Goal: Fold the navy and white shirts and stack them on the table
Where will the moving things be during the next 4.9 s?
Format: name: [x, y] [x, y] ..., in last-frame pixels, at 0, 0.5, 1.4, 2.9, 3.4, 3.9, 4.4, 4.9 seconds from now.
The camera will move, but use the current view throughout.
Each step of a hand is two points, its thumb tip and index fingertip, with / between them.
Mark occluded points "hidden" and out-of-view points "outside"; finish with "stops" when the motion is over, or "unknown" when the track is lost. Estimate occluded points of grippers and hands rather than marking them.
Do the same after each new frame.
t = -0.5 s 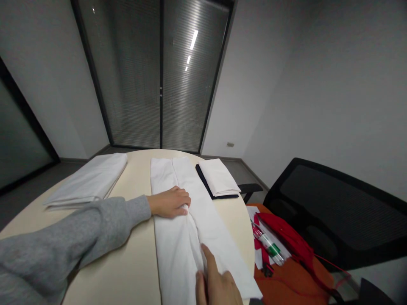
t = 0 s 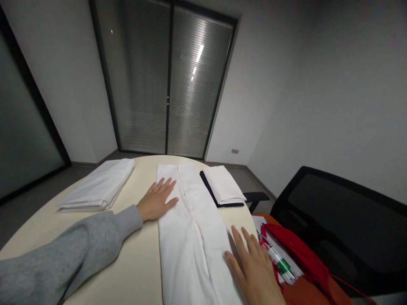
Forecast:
white shirt: [192, 230] [179, 227] [181, 207] [181, 204] [181, 196] [181, 194] [181, 192] [181, 190]
left hand: [177, 201]/[177, 184] [182, 230]/[188, 211] [177, 169]/[180, 166] unknown
right hand: [229, 253]/[231, 230] [204, 279]/[205, 245] [197, 165]/[200, 162] [197, 167]/[200, 169] [197, 167]/[196, 166] unknown

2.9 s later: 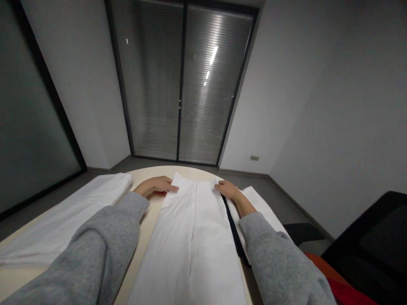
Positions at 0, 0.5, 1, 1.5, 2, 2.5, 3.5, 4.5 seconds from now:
white shirt: [191, 241] [191, 235] [191, 235] [191, 229] [191, 225] [191, 228] [189, 278] outside

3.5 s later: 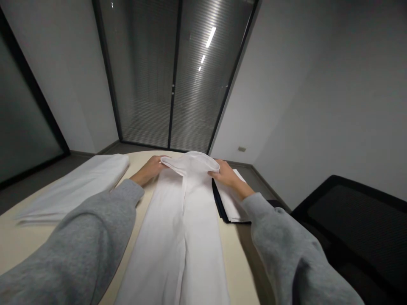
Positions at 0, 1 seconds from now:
white shirt: [183, 230] [181, 263]
left hand: [172, 166]/[175, 165] [164, 207]/[167, 201]
right hand: [210, 175]/[209, 171] [208, 212]/[200, 205]

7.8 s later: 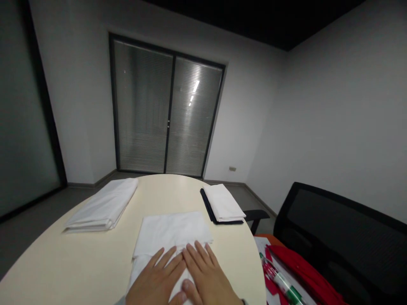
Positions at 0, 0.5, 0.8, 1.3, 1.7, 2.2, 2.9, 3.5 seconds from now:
white shirt: [173, 252] [174, 254] [173, 250] [170, 262] [172, 283] [168, 280] [169, 280] [165, 286]
left hand: [183, 297]/[191, 265] [158, 226]/[160, 212] [158, 215]/[163, 213] outside/[198, 279] outside/[194, 297] outside/[173, 304] [174, 299]/[181, 259] [147, 296]/[156, 258]
right hand: [188, 284]/[184, 250] [180, 249]/[179, 218] [184, 226]/[180, 212] [186, 226]/[184, 227] outside outside [170, 304]/[167, 271] [180, 284]/[180, 249]

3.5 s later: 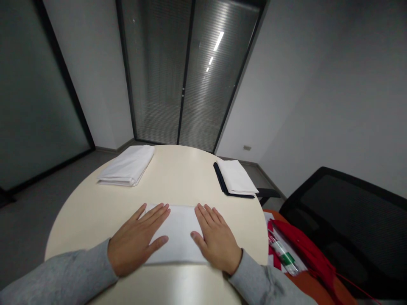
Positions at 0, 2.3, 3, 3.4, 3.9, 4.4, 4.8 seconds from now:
white shirt: [181, 234] hidden [241, 175] stops
white shirt: [128, 164] [129, 161] [126, 156] [168, 167] [189, 201] [180, 199] [180, 208]
left hand: [167, 238]/[174, 213] [145, 176]/[142, 166] [125, 150]/[127, 145] [143, 139]/[146, 141] [177, 224]/[185, 193] [176, 155]/[179, 152] [180, 185]/[184, 183]

